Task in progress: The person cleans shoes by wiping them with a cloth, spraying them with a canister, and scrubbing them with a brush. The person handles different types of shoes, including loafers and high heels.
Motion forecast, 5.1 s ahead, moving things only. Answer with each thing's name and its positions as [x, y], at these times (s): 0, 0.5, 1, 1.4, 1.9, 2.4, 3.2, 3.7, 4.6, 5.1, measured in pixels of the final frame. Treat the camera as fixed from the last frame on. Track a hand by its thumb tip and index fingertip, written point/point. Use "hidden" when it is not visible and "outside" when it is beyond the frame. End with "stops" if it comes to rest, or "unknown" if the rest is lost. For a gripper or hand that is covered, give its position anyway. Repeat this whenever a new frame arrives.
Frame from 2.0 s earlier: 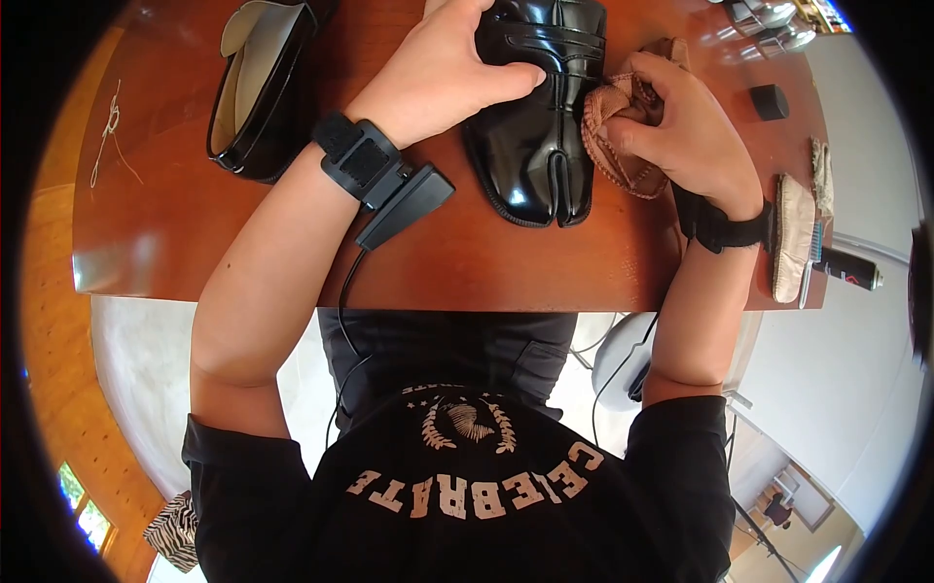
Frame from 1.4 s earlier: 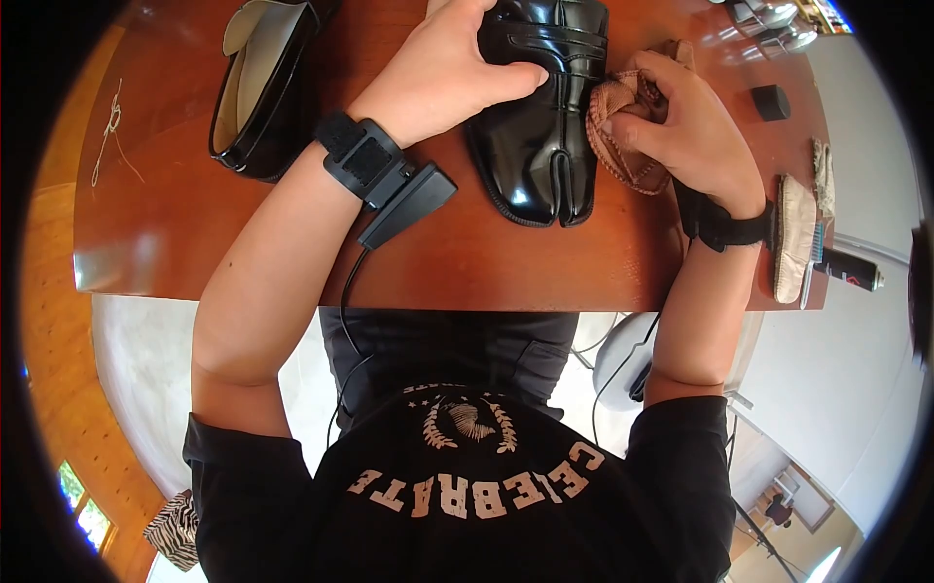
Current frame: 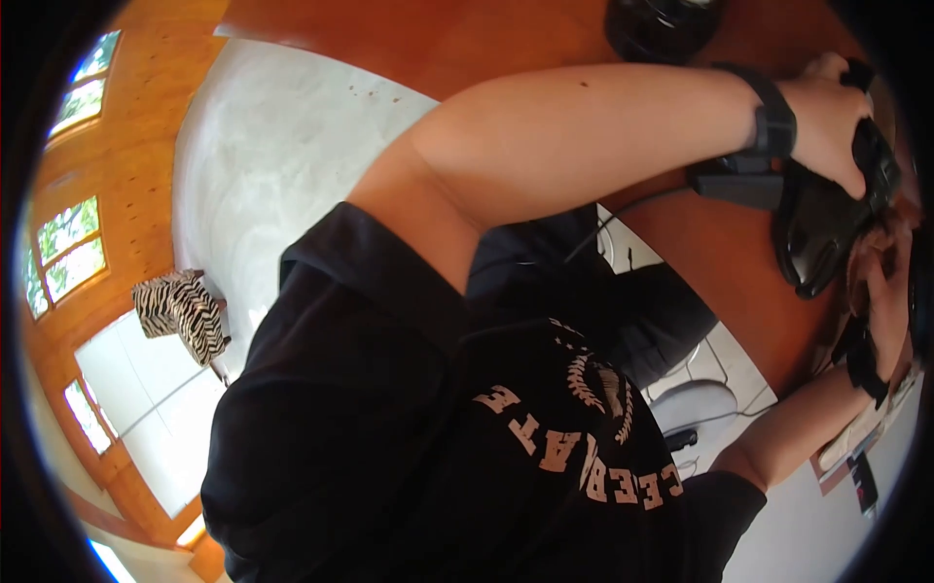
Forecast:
black split-toe loafer: [836, 197] [831, 201] [844, 189] [848, 185] [855, 180] [856, 181] [872, 197] [863, 189] [861, 179] [812, 76]
black split-toe loafer: [660, 25] [660, 25] [660, 25] [660, 25] [660, 25] [660, 25] [660, 25] [660, 25] outside [686, 8]
brown cloth: [880, 262] [867, 258] [873, 252] [879, 260] [881, 265] [883, 268] [890, 270] [899, 278] [895, 264] [895, 264]
left hand: [855, 192]/[860, 132] [858, 223]/[867, 133] [860, 182]/[862, 128] [861, 187]/[859, 127] [863, 192]/[861, 137] [860, 157]/[854, 135] [845, 189]/[881, 141] [743, 33]/outside [671, 75]/outside [683, 77]/[678, 32]
right hand: [868, 250]/[882, 213] [866, 242]/[870, 214] [871, 233]/[879, 238] [875, 234]/[880, 246] [871, 237]/[879, 239] [870, 237]/[877, 237] [883, 232]/[890, 229] [884, 245]/[887, 229] [773, 64]/[798, 51] [818, 183]/[811, 161]

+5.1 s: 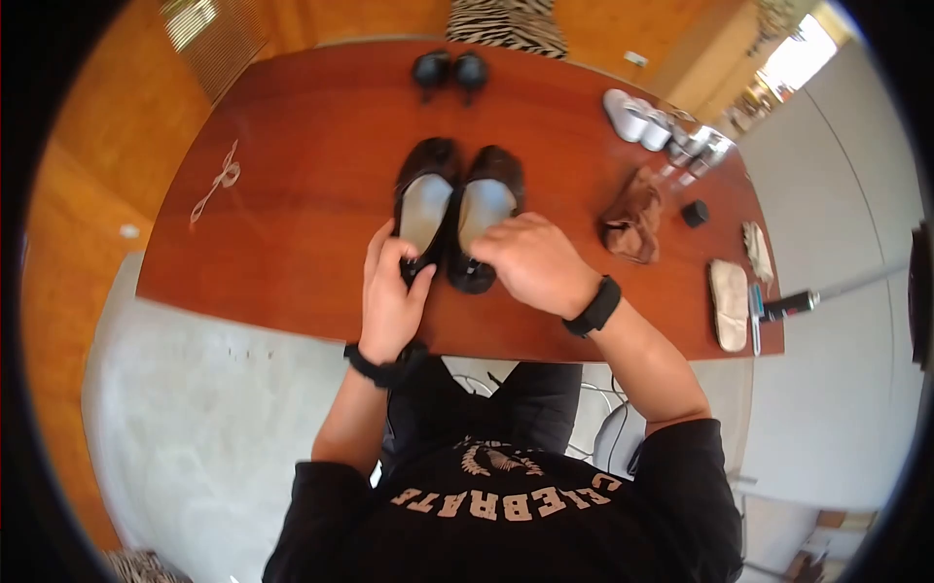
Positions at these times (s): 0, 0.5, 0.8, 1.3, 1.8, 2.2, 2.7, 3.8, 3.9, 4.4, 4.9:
black split-toe loafer: [487, 207] [543, 210] [541, 218] [542, 216] [542, 193] [543, 190] [570, 164] [558, 101] [556, 99] [557, 89] [557, 90]
black split-toe loafer: [426, 208] [484, 216] [482, 219] [484, 223] [483, 224] [483, 223] [523, 161] [521, 89] stops
left hand: [426, 269]/[413, 253] [491, 294]/[493, 271] [490, 294]/[491, 271] [477, 294]/[464, 250] [431, 295]/[427, 274] [432, 296]/[430, 276] [434, 301]/[432, 284] [429, 304]/[430, 287] stops
right hand: [499, 264]/[489, 260] [522, 288]/[542, 274] [524, 284]/[541, 273] [528, 269]/[541, 264] [509, 230]/[537, 233] [514, 226]/[531, 229] [550, 152]/[567, 161] [539, 81]/[555, 88] [540, 81]/[557, 90] [553, 100]/[558, 97] [548, 100]/[555, 90]

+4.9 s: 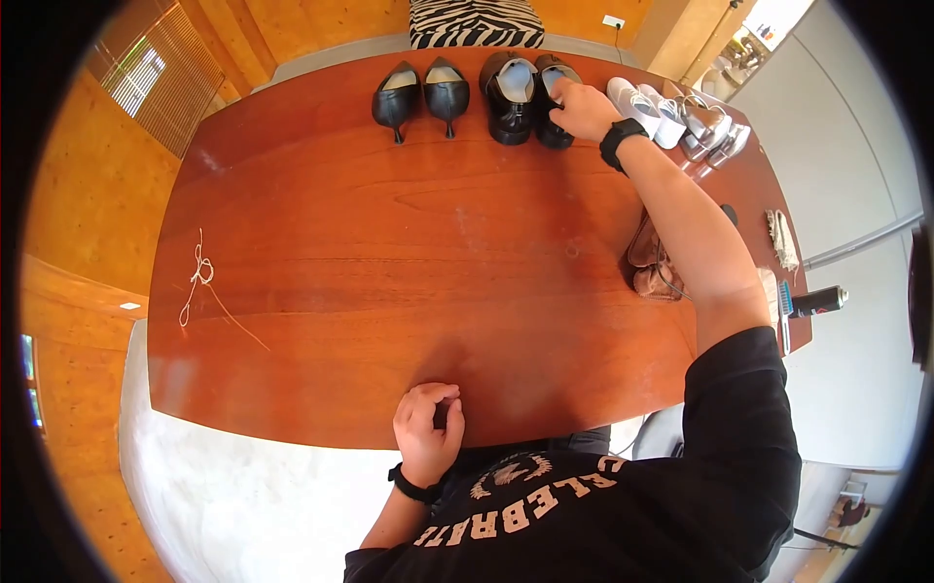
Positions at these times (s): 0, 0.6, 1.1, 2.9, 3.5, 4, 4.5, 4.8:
black split-toe loafer: [555, 101] [554, 81] stops
right hand: [545, 113]/[550, 97] [514, 125]/[528, 95] [541, 125]/[523, 78] [511, 124]/[529, 94] [512, 124]/[531, 94] [507, 118]/[529, 97] [509, 120]/[527, 88] [523, 126]/[532, 82]

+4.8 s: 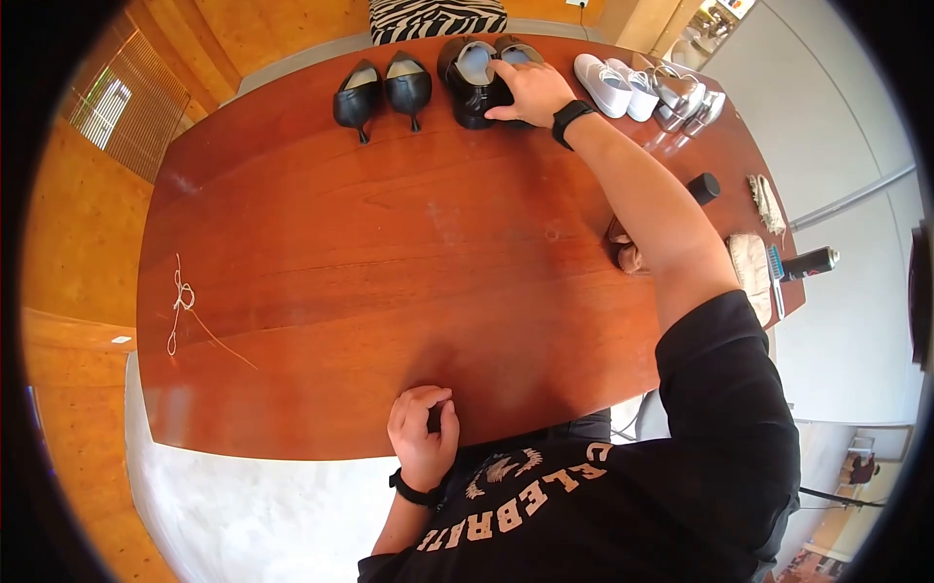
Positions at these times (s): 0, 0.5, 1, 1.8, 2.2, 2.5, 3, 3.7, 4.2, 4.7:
black split-toe loafer: [517, 58] [522, 73] [518, 57] [518, 76] [517, 77] [518, 77] [515, 60] [515, 60] [517, 79] [514, 78]
right hand: [490, 111]/[495, 66] [511, 110]/[517, 81] [482, 111]/[485, 76] [516, 107]/[517, 83] [518, 109]/[515, 79] [523, 109]/[516, 79] [487, 101]/[479, 75] [486, 103]/[476, 77] [515, 101]/[520, 74] [510, 101]/[518, 78]

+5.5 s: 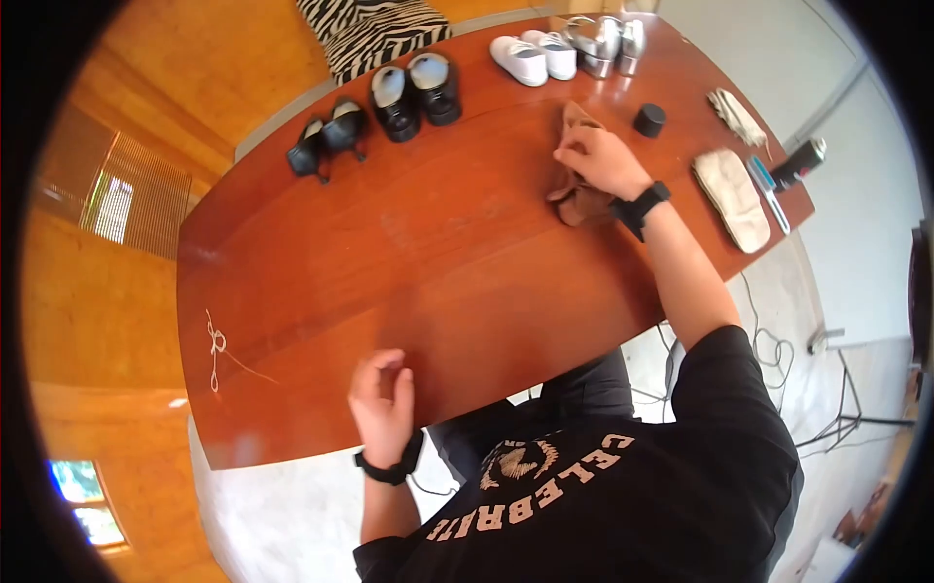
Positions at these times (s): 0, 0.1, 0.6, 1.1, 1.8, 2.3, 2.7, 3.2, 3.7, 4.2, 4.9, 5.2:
brown cloth: [579, 175] [579, 175] [579, 175] [579, 175] [579, 175] [579, 175] [579, 175] [574, 161] [647, 175] [659, 208] stops
black pointed high heel: [306, 150] [306, 150] [311, 137] [302, 138] [383, 244] [429, 255] [425, 251] [423, 249] [415, 249] [387, 273] [377, 297] [376, 300]
black pointed high heel: [344, 130] [344, 130] [344, 130] [336, 126] [453, 235] [515, 241] [510, 226] [514, 204] stops
black spray can: [798, 163] [798, 163] [798, 163] [798, 163] [798, 163] [798, 163] [798, 163] [798, 163] [798, 163] [798, 163] [799, 152] [820, 104]
left hand: [402, 371]/[397, 359] [366, 350]/[357, 330] [331, 140]/[308, 111] [332, 153]/[311, 153] [450, 311]/[423, 293] [493, 324]/[471, 278] [478, 308]/[458, 275] [475, 301]/[454, 271] [473, 306]/[450, 279] [447, 326]/[427, 326] [415, 366]/[390, 350] [406, 377]/[384, 370]
right hand: [559, 153]/[568, 154] [566, 159]/[572, 160] [566, 177]/[573, 177] [567, 176]/[574, 179] [560, 179]/[565, 178] [557, 219]/[561, 192] [533, 298]/[540, 250] [574, 222]/[560, 170] [647, 224]/[643, 200] [815, 159]/[825, 152] [805, 130]/[828, 127] [833, 70]/[852, 80]

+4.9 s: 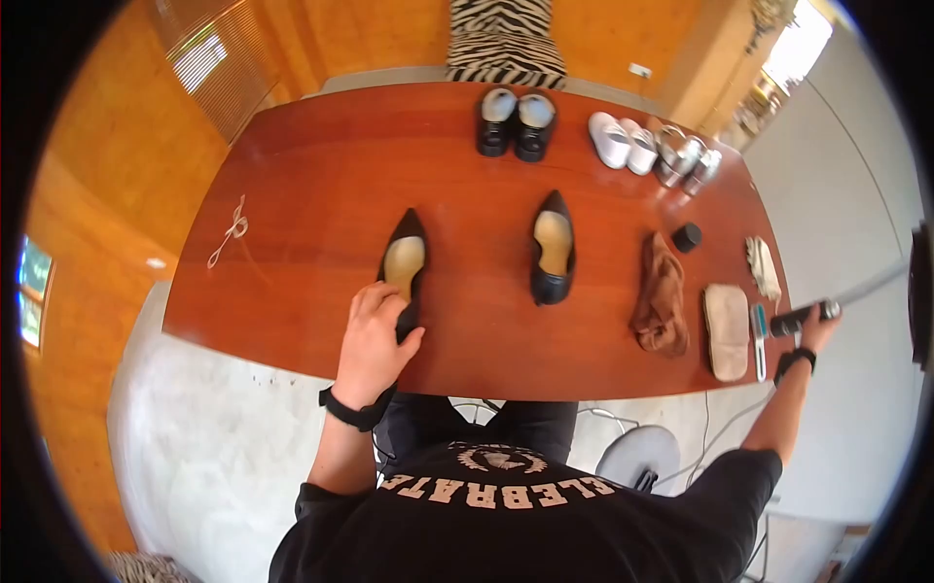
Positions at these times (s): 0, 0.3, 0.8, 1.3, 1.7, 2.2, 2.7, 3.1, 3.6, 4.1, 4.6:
black pointed high heel: [403, 265] [387, 273] [333, 297] [283, 340] [262, 343] [260, 341] [239, 356] [222, 344] [223, 306] [189, 287] [200, 332]
black spray can: [803, 318] [837, 280] [692, 199] [326, 331] [343, 320] [313, 263] [331, 120] [317, 85] [228, 196] [248, 276] [246, 125]
left hand: [413, 331]/[401, 307] [401, 336]/[386, 321] [335, 350]/[327, 337] [285, 385]/[283, 367] [278, 407]/[265, 389] [276, 416]/[274, 411] [260, 436]/[256, 438] [257, 399]/[240, 391] [189, 295]/[205, 291] [165, 351]/[161, 321] [178, 376]/[172, 368]
right hand: [817, 300]/[839, 305] [861, 253]/[876, 267] [714, 145]/[765, 59] [319, 363]/[264, 336] [340, 355]/[293, 327] [308, 302]/[264, 273] [333, 140]/[281, 122] [325, 101]/[255, 96] [238, 222]/[179, 251] [249, 301]/[221, 331] [258, 143]/[204, 168]

